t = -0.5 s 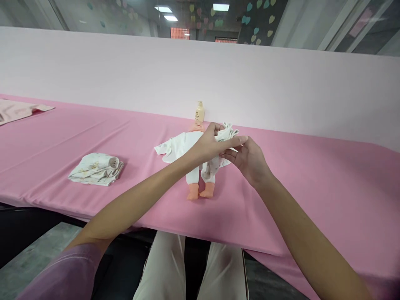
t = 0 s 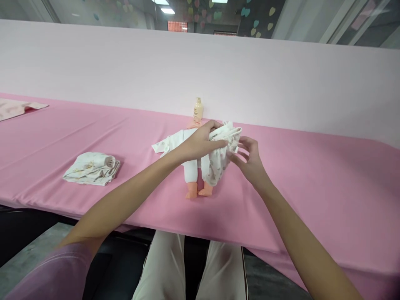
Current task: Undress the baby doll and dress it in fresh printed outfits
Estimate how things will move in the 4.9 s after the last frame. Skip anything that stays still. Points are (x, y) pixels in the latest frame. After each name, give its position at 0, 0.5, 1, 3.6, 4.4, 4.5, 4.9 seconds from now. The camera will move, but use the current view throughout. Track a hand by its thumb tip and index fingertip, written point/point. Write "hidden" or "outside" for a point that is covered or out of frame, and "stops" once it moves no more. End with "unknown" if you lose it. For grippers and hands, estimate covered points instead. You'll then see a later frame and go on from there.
white baby pants with green print: (222, 154) (219, 162) (208, 184) (113, 145) stops
white baby shirt with green print: (173, 143) (173, 143) (173, 143) (173, 143) (173, 143) (173, 143) (212, 138)
left hand: (229, 143)/(225, 132) (208, 156)/(201, 153) (200, 173)/(195, 166) (113, 135)/(101, 136) (183, 135)/(174, 134) (183, 135)/(174, 134) (180, 137)/(176, 136)
right hand: (226, 152)/(237, 137) (230, 159)/(224, 155) (213, 174)/(219, 168) unknown

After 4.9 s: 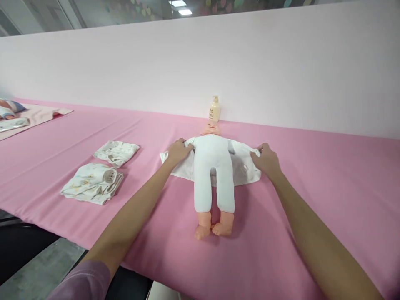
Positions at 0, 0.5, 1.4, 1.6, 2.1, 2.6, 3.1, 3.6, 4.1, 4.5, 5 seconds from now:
baby doll with white cloth body: (212, 162) (215, 165) (209, 164) (207, 162) (202, 158) (217, 166) (215, 164) (215, 165) (227, 165) (227, 161) (222, 164)
white baby shirt with green print: (241, 163) (240, 165) (234, 163) (231, 160) (225, 161) (238, 164) (238, 166) (191, 161) (198, 156) (203, 158) (199, 162)
left hand: (191, 144)/(187, 143) (229, 144)/(228, 141) (234, 145)/(234, 138) (230, 138)/(230, 132) (220, 125)/(223, 119) (238, 147)/(241, 141) (200, 139)/(198, 136) (183, 140)/(183, 143) (176, 137)/(176, 140) (179, 139)/(178, 141) (181, 139)/(181, 140)
right hand: (253, 152)/(258, 150) (257, 148)/(253, 154) (283, 155)/(286, 160) (281, 155)/(284, 160) (280, 155)/(283, 160) (275, 157)/(278, 159) (256, 137)/(256, 133) (197, 149)/(194, 142) (208, 140)/(207, 131) (215, 133)/(214, 126) (227, 140)/(225, 135)

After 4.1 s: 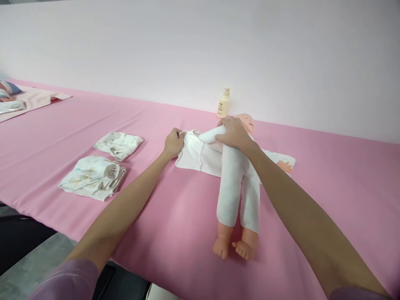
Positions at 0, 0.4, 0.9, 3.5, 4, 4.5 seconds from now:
white baby shirt with green print: (206, 154) (211, 157) (207, 161) (238, 166) (232, 164) (235, 217)
left hand: (183, 132)/(183, 135) (186, 134)/(185, 136) (189, 134)/(188, 135) (242, 160)/(234, 155) (185, 158)/(178, 161) (173, 190)/(170, 184)
right hand: (218, 137)/(218, 128) (227, 130)/(227, 122) (240, 139)/(238, 134) unknown

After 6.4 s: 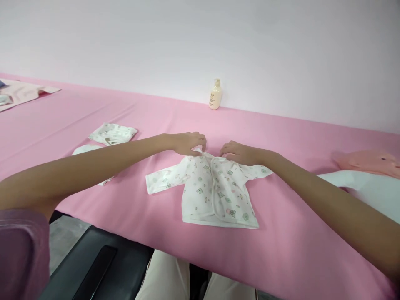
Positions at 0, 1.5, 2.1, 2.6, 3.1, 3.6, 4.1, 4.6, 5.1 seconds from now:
left hand: (203, 155)/(204, 152) (226, 153)/(229, 153) (174, 174)/(168, 165) unknown
right hand: (224, 158)/(219, 162) (234, 228)/(232, 233) (265, 173)/(267, 167) (268, 165)/(278, 170) (205, 159)/(210, 155) (223, 164)/(222, 168) (217, 166)/(225, 173) (225, 169)/(234, 167) (221, 164)/(225, 161)

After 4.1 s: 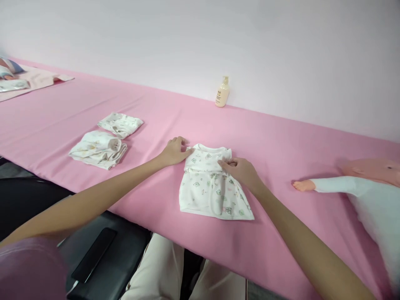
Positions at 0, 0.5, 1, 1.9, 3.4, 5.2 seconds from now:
white baby shirt with green print: (212, 183) (213, 183) (213, 182) (197, 179) (189, 182) hidden
left hand: (195, 148)/(188, 144) (200, 156)/(189, 157) (204, 166)/(206, 165) (200, 156)/(194, 147) (191, 173)/(192, 175) unknown
right hand: (217, 160)/(224, 168) (225, 164)/(234, 163) (221, 159)/(225, 156) (206, 173)/(210, 165) (196, 201)/(192, 190) (173, 150)/(175, 152)

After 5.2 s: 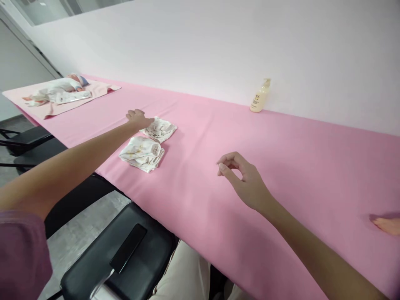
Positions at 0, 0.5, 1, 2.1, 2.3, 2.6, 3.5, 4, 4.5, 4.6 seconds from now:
white baby shirt with yellow animal print: (143, 152) (143, 152) (143, 155) hidden hidden hidden hidden (257, 176) (253, 178) (253, 178)
right hand: (219, 165)/(220, 166) (261, 249)/(256, 249) unknown

